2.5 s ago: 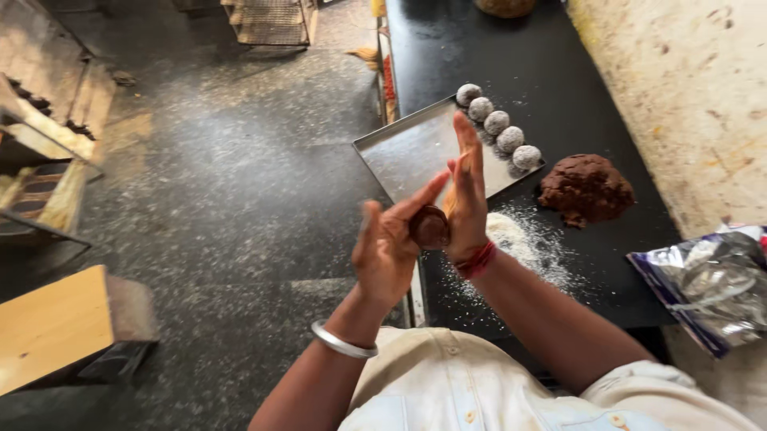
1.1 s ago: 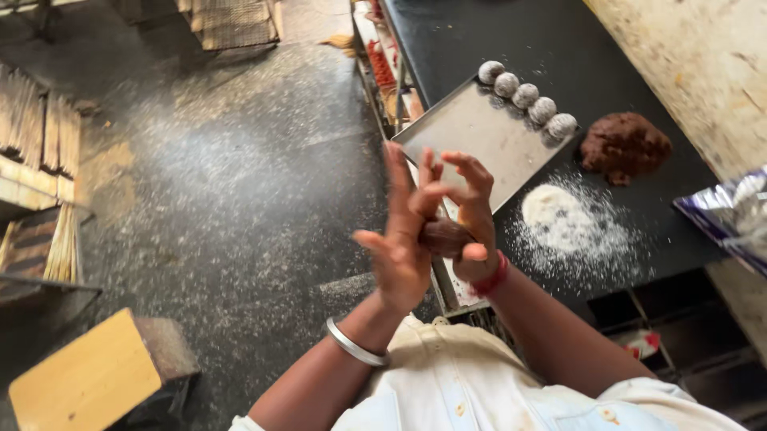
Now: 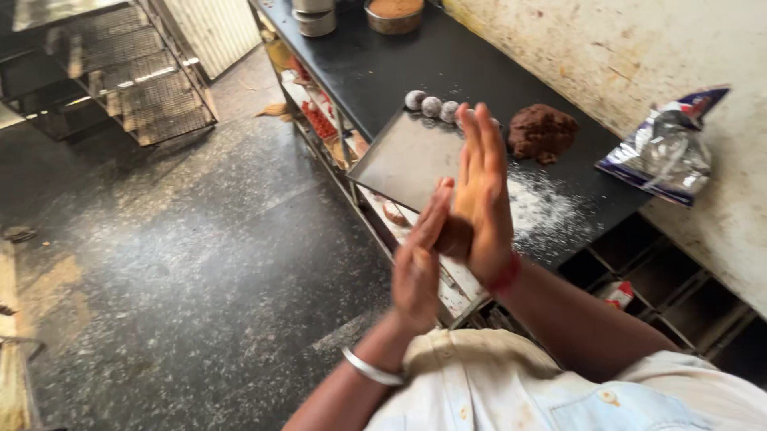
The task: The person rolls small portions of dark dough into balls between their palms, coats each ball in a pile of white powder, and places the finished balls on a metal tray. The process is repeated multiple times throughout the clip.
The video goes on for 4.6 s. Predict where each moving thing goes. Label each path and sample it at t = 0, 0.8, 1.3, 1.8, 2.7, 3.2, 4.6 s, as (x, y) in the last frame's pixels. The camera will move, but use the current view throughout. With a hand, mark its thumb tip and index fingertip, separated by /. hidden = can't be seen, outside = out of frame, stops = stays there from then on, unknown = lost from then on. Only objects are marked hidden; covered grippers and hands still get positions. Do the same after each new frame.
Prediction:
dark dough ball: (452, 237) (506, 229) (520, 184) (461, 205) (493, 189) (527, 190) hidden
left hand: (404, 235)/(426, 176) (445, 202)/(452, 138) (349, 228)/(318, 194) (365, 243)/(363, 228) (324, 228)/(336, 211) (307, 242)/(324, 224) (263, 278)/(305, 253)
right hand: (467, 214)/(449, 145) (544, 221)/(558, 135) (522, 143)/(512, 165) (475, 185)/(459, 189) (492, 161)/(485, 176) (523, 175)/(513, 182) (474, 240)/(460, 213)

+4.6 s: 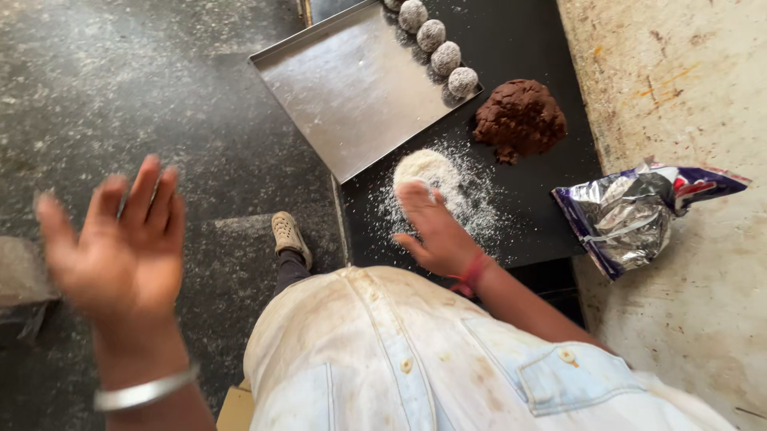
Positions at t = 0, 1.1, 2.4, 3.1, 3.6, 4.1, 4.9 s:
dark dough ball: hidden (456, 161) hidden (449, 219) (455, 192) (453, 219) (449, 179)
left hand: (39, 208)/(126, 191) (267, 143)/(263, 103) (212, 222)/(184, 190) (143, 274)/(155, 249) (237, 153)/(242, 123) (187, 158)/(211, 132) (187, 192)/(209, 175)
right hand: (404, 234)/(406, 193) (452, 167)/(453, 149) (403, 259)/(389, 225) (471, 270)/(481, 227) (474, 213)/(465, 186) (432, 230)/(441, 210) (433, 197)/(453, 163)

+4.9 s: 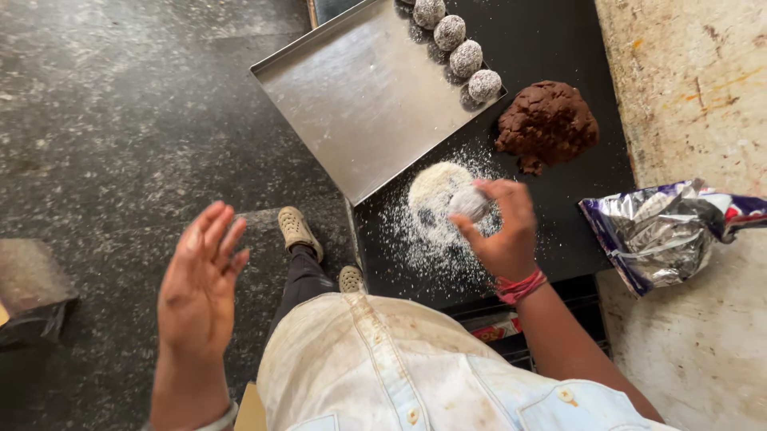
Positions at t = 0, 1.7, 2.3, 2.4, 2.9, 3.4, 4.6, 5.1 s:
dark dough ball: (469, 204) (410, 2) stops
dark dough ball: hidden hidden hidden hidden (515, 137) (547, 156) (532, 157) (546, 152)
left hand: (196, 237)/(218, 208) (287, 191)/(304, 179) (281, 198)/(295, 191) (284, 195)/(299, 189) (294, 192)/(306, 182) (263, 221)/(273, 214) (223, 248)/(238, 231) (232, 259)/(252, 239)

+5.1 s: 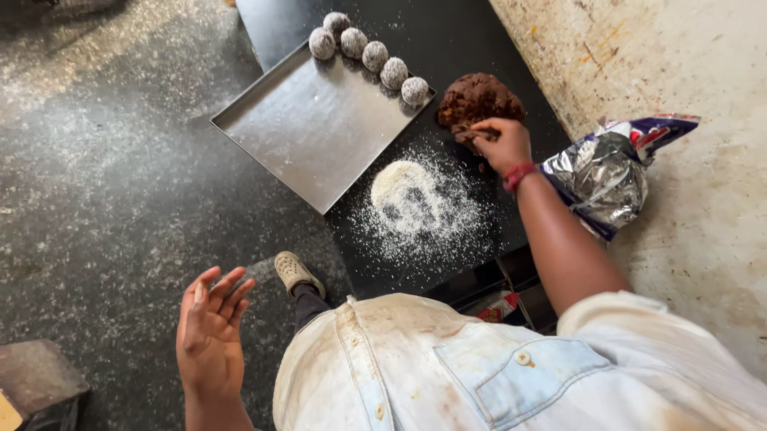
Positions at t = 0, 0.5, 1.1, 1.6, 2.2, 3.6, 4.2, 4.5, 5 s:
dark dough ball: (475, 135) (462, 151) (501, 135) (486, 147) (485, 168) (489, 169) (455, 146) (427, 128) (357, 82)
left hand: (198, 292)/(217, 272) (215, 287)/(235, 273) (206, 287)/(230, 274) (214, 286)/(238, 273) (203, 272)/(226, 262) (234, 261)/(255, 253) (396, 205)/(392, 168) (396, 196)/(396, 175) (216, 168)/(228, 137)
right hand: (472, 143)/(471, 130) (469, 159)/(472, 142) (494, 145)/(497, 131) (488, 155)/(484, 146) (485, 172)/(483, 164) (497, 145)/(490, 144) (349, 161)/(355, 150) (360, 151)/(365, 133) (428, 90)/(380, 77)

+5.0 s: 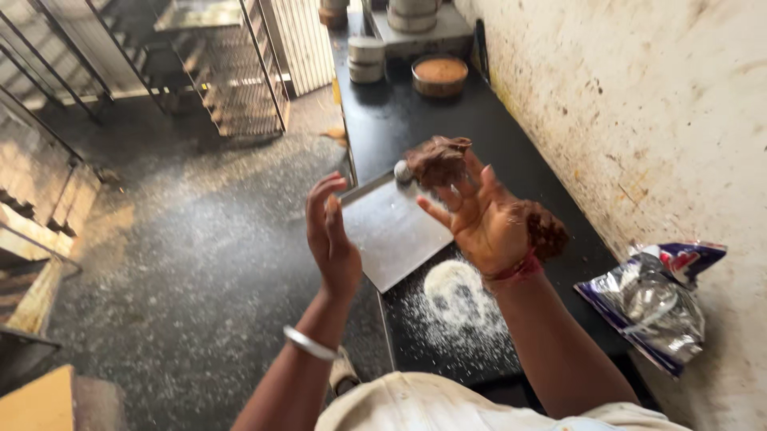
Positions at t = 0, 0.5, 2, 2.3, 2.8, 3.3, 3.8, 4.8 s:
dark dough ball: (437, 160) hidden (404, 237) (371, 270) (364, 254) (322, 239) (296, 208) (358, 260)
left hand: (334, 199)/(346, 181) (456, 274)/(464, 243) (369, 229)/(394, 182) (338, 240)/(364, 178) (326, 284)/(314, 202) (286, 240)/(293, 181) (216, 235)/(272, 176) (330, 249)/(292, 204)
right hand: (490, 171)/(455, 159) (450, 240)/(423, 237) (459, 227)/(459, 153) (451, 263)/(424, 176) (410, 191)/(387, 155) (360, 237)/(332, 187) (334, 212)/(318, 161) (374, 225)/(347, 195)

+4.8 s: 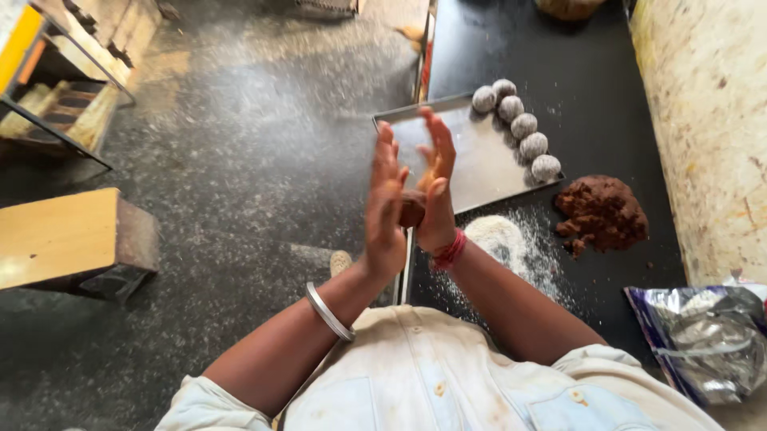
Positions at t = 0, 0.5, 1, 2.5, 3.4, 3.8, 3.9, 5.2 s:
dark dough ball: (411, 210) (413, 259) (425, 220) (530, 274) (519, 279) (498, 263) (495, 260) (486, 235)
left hand: (387, 188)/(360, 129) (402, 250)/(402, 154) (355, 225)/(423, 138) (385, 197)/(411, 204) (379, 222)/(391, 232) (401, 224)/(411, 234) (397, 227)/(408, 235) (398, 232)/(409, 235)
right hand: (442, 178)/(421, 138) (424, 203)/(436, 158) (434, 281)/(466, 196) (556, 260)/(532, 265) (539, 252)/(533, 248) (482, 260)/(486, 244) (521, 243)/(523, 213) (481, 234)/(484, 225)

